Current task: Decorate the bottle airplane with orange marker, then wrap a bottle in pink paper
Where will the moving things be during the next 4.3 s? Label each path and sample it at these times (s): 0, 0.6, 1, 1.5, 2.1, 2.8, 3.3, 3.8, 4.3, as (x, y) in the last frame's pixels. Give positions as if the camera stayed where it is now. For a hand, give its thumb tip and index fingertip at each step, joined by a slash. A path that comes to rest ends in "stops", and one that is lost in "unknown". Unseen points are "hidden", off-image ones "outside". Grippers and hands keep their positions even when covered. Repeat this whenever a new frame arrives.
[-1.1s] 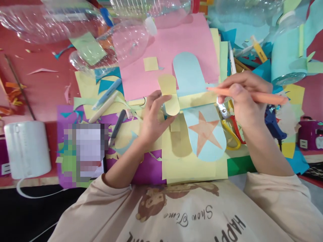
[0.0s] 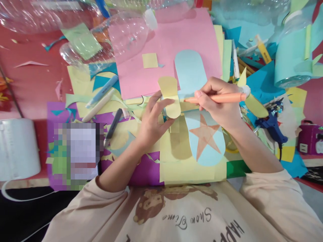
right hand: (194, 90)/(206, 104) (191, 97)/(203, 108) (190, 102)/(202, 111) (192, 102)/(208, 111) (194, 93)/(205, 106) (196, 94)/(209, 107) (194, 98)/(211, 108) (196, 91)/(210, 105) (193, 96)/(206, 108)

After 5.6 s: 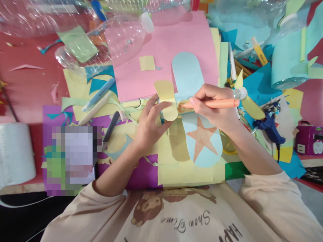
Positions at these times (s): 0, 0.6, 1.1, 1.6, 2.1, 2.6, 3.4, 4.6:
orange marker: (211, 104) (212, 104) (212, 105) (211, 103) (213, 104) (214, 103) (214, 103) (219, 102)

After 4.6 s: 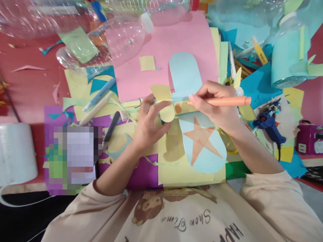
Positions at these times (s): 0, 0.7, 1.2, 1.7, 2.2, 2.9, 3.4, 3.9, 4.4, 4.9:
orange marker: (219, 101) (213, 105) (214, 105) (223, 98) (218, 100) (218, 102) (219, 101) (215, 101) stops
right hand: (189, 96)/(202, 107) (185, 101)/(200, 111) (185, 104)/(200, 114) (193, 95)/(207, 107) (190, 94)/(205, 106) (190, 98)/(212, 109) (190, 99)/(206, 110) (189, 95)/(204, 107) (186, 101)/(204, 111) (189, 101)/(208, 111)

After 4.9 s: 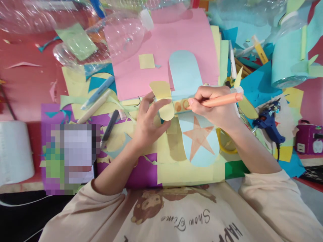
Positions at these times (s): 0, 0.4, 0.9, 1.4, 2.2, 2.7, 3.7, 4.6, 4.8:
right hand: (189, 100)/(208, 110) (187, 96)/(203, 107) (188, 94)/(205, 106) (188, 101)/(208, 110) (188, 91)/(207, 105) (191, 99)/(210, 108) (191, 92)/(207, 105) (189, 100)/(209, 109) (188, 97)/(209, 108)

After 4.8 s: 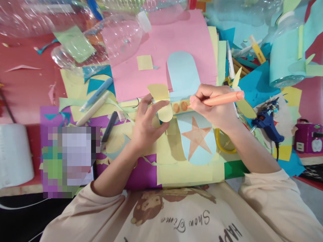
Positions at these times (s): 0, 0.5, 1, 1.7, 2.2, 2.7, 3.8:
orange marker: (216, 101) (230, 90) (225, 92) (217, 96) (216, 98) (216, 99) (219, 95)
left hand: (166, 117)/(168, 103) (166, 116)/(167, 101) (162, 112)/(164, 100) stops
right hand: (186, 98)/(207, 108) (201, 82)/(210, 98) (195, 87)/(207, 101) (190, 88)/(203, 103) (189, 94)/(202, 106) (189, 98)/(204, 109) (193, 89)/(206, 101)

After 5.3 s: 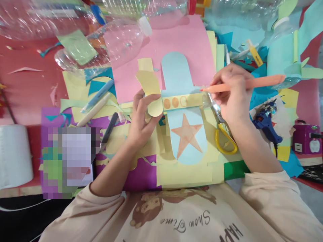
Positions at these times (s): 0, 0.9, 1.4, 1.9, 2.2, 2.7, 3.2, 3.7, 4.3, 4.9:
orange marker: (242, 85) (219, 99) (219, 101) (220, 101) (226, 94) (224, 96) (226, 96) (224, 98) (237, 89) (228, 92)
right hand: (222, 67)/(216, 87) (197, 90)/(208, 102) (195, 96)/(208, 107) (196, 99)/(213, 106) (202, 89)/(215, 100) (202, 87)/(212, 100) (204, 90)/(215, 103) (199, 94)/(217, 104) (208, 79)/(221, 95) (205, 84)/(216, 98)

